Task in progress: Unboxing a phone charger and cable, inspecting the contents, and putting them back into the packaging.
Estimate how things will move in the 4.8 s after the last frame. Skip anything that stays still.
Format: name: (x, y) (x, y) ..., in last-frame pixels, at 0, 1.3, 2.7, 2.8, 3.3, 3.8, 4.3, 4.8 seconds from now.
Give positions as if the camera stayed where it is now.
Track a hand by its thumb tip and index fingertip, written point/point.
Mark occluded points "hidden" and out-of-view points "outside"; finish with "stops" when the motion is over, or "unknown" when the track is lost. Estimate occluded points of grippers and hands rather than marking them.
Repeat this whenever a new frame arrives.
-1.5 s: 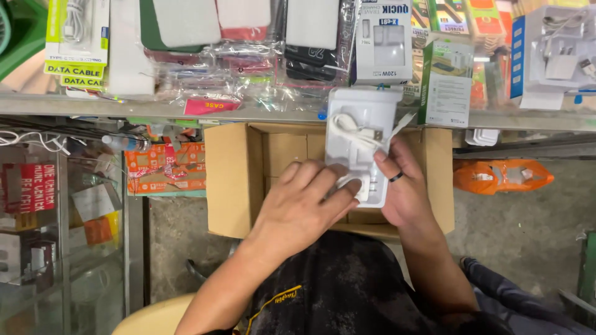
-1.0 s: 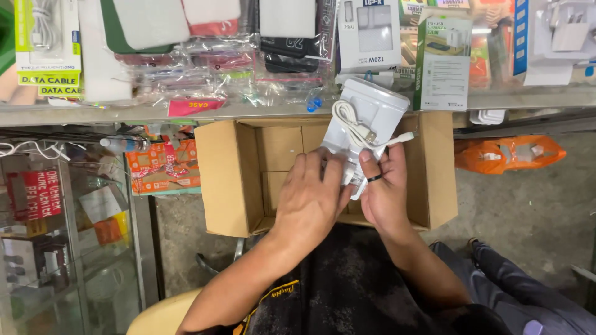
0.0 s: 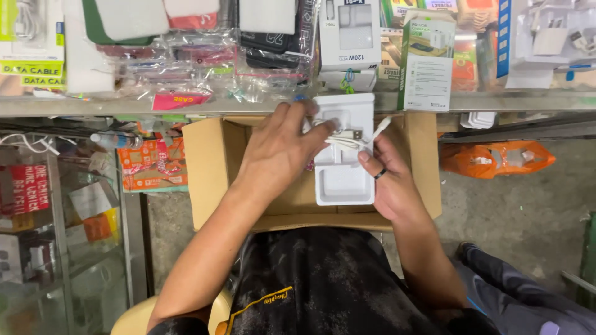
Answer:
white plastic tray: (345, 151) (349, 139) (354, 158) (353, 164) (353, 163) (351, 165) (348, 171) (350, 171)
white charger plug: hidden (296, 176) (301, 188) (288, 184) (296, 190) (302, 170) (324, 157) (319, 162)
coiled white USB cable: (343, 139) (336, 181) (350, 196) (350, 198) (350, 200) (348, 203) (348, 207) (349, 208)
left hand: (317, 145)/(332, 126) (312, 199)/(331, 176) (329, 209)/(328, 167) (305, 206)/(297, 148) (306, 193)/(307, 165) (324, 187)/(300, 150) (312, 177)/(333, 142) (329, 184)/(310, 140)
right hand: (362, 153)/(361, 126) (368, 147)/(363, 128) (374, 155)/(366, 138) (372, 159)/(362, 146) (372, 158)/(363, 148) (369, 162)/(361, 149) (365, 165)/(357, 150) (365, 164)/(358, 150)

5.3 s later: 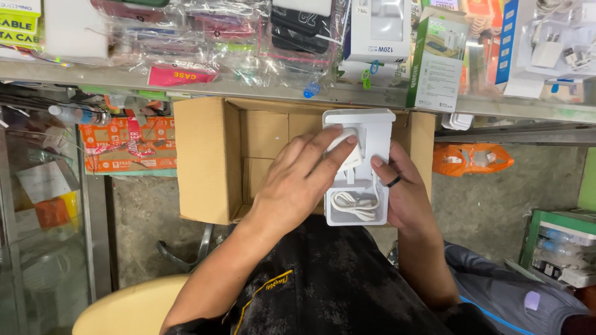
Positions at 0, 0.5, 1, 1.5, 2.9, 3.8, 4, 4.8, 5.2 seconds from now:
white plastic tray: (359, 167) (357, 172) (362, 177) (363, 173) (353, 161) (361, 170) (357, 168) (370, 208) (356, 213)
white charger plug: (346, 152) (350, 148) (359, 151) (355, 151) (340, 140) (351, 145) (347, 143) (383, 187) (369, 198)
coiled white USB cable: (355, 205) (356, 209) (365, 215) (362, 209) (364, 192) (366, 205) (364, 204) (350, 243) (330, 243)
green and white charger box: (438, 63) (438, 63) (438, 63) (438, 63) (437, 87) (447, 145) (407, 136) (433, 105) (433, 111)
left hand: (328, 172)/(350, 137) (332, 178)/(363, 152) (340, 179)/(368, 162) (343, 183)/(329, 138) (335, 163)/(339, 151) (345, 166)/(348, 156) (340, 165)/(346, 152) (357, 198)/(371, 185) (346, 202)/(362, 190)
right hand: (376, 159)/(368, 141) (375, 162)/(366, 145) (383, 164)/(373, 145) (385, 162)/(378, 148) (467, 127)/(460, 133) (490, 132)/(471, 116) (433, 134)/(410, 121) (456, 127)/(447, 104) (469, 122)/(442, 101)

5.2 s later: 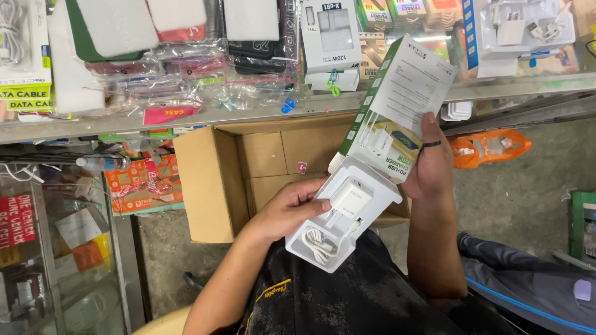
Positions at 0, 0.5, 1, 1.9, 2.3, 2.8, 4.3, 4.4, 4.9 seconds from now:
white plastic tray: (341, 214) (336, 208) (330, 207) (331, 203) (331, 199) (336, 195) (334, 205) stops
white charger plug: (351, 198) (345, 187) (340, 182) (341, 184) (338, 183) (348, 182) stops
coiled white USB cable: (320, 245) (319, 238) (318, 235) (318, 229) (320, 226) (320, 227) (319, 238) stops
green and white charger box: (399, 110) (408, 107) (404, 109) (387, 119) (380, 122) (424, 100) (395, 100) (391, 104) (394, 98)
left hand: (329, 205)/(344, 191) (325, 196)/(337, 180) (323, 194)/(332, 171) (323, 188)/(330, 170) (323, 184)/(323, 173) (325, 191)/(332, 170) (324, 194)/(335, 165) stops
right hand: (430, 114)/(405, 99) (436, 118)/(416, 101) (423, 125)/(415, 104) (412, 131)/(401, 111) (404, 133)/(394, 113) (439, 116)/(420, 97) (376, 129)/(365, 123) (370, 133)/(359, 132) (380, 145)/(406, 129)

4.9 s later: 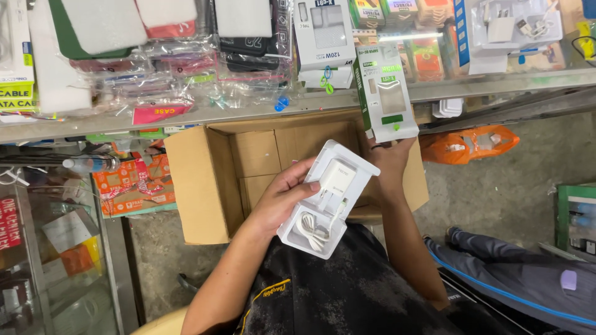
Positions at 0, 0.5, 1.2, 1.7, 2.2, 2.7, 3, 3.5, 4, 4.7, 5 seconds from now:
white plastic tray: (327, 199) (328, 200) (344, 204) (337, 193) (338, 180) (334, 191) (330, 183) stops
white charger plug: (337, 177) (337, 175) (360, 183) (349, 169) (346, 158) (347, 168) (339, 159) stops
coiled white USB cable: (312, 231) (313, 229) (324, 229) (319, 216) (329, 209) (320, 217) (318, 207) stops
green and white charger box: (386, 93) (373, 94) (371, 98) (368, 104) (378, 103) (369, 104) (375, 105) (370, 111) (371, 112) (366, 109) (373, 101)
left hand: (318, 188)/(328, 161) (316, 183)/(327, 161) (339, 185)/(354, 160) (329, 176)/(341, 144) (331, 167)/(330, 129) (330, 173)/(338, 138) (322, 164)/(327, 132) (322, 162)/(328, 135) (323, 164)/(327, 138) (322, 165)/(327, 137) (322, 163)/(325, 132)
right hand: (373, 140)/(398, 124) (383, 126)/(389, 114) (386, 143)/(390, 135) (385, 159)/(383, 143) (389, 153)/(388, 138) (388, 165)/(381, 146) (386, 162)/(381, 152) (382, 159)/(379, 150) (381, 161)/(378, 152) (380, 162)/(381, 153) (383, 159)/(384, 152)

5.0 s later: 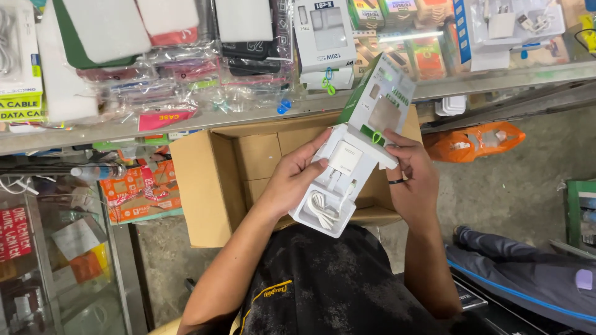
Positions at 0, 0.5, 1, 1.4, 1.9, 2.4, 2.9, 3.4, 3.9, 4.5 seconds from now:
white plastic tray: (335, 183) (339, 177) (337, 190) (338, 194) (327, 199) (339, 214) (355, 193) (357, 189) (355, 192) (353, 194)
white charger plug: (346, 157) (347, 153) (349, 162) (349, 166) hidden hidden hidden (389, 140) (378, 142) (373, 140)
coiled white USB cable: (322, 210) (327, 210) (324, 217) (325, 220) (317, 218) (337, 227) (353, 203) (352, 193) (348, 199) (344, 199)
green and white charger box: (379, 100) (396, 96) (383, 92) (403, 83) (379, 98) (394, 110) (406, 106) (415, 108) (406, 112) (397, 113)
left hand: (327, 163)/(330, 131) (327, 160)/(329, 124) (329, 165)/(334, 134) (329, 168)/(334, 136) (322, 166)/(323, 125) (335, 176)/(339, 135) (343, 229)/(337, 158) (339, 219)/(343, 153) (337, 215)/(354, 167) (342, 228)/(350, 168)
right hand: (389, 159)/(390, 152) (402, 159)/(407, 151) (395, 163)/(396, 154) (394, 167)/(391, 160) (384, 180)/(377, 173) (435, 156)/(423, 115) (419, 129)/(396, 119) (420, 136)/(408, 119) (408, 140)/(397, 125) (404, 147)/(393, 130)

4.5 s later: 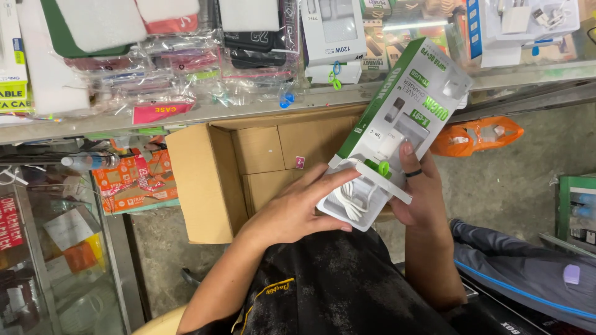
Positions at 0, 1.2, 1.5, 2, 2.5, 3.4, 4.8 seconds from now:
white plastic tray: (359, 195) (351, 186) (321, 190) (295, 194) hidden hidden hidden
coiled white USB cable: (350, 201) (357, 189) hidden hidden hidden (362, 172) hidden
green and white charger box: (404, 112) (415, 103) (386, 111) (338, 116) (410, 108) (377, 133) (417, 145)
left hand: (348, 231)/(357, 170) (350, 202)/(344, 158) (323, 204)/(312, 162) (298, 205)/(283, 173) (359, 197)/(333, 145) (337, 182)/(336, 149) (336, 166)/(338, 137)
right hand: (411, 147)/(399, 128) (409, 153)/(405, 126) (377, 160)/(375, 135) (338, 160)/(333, 135) (406, 156)/(397, 131) (381, 179)/(372, 143) (370, 167)/(361, 140)

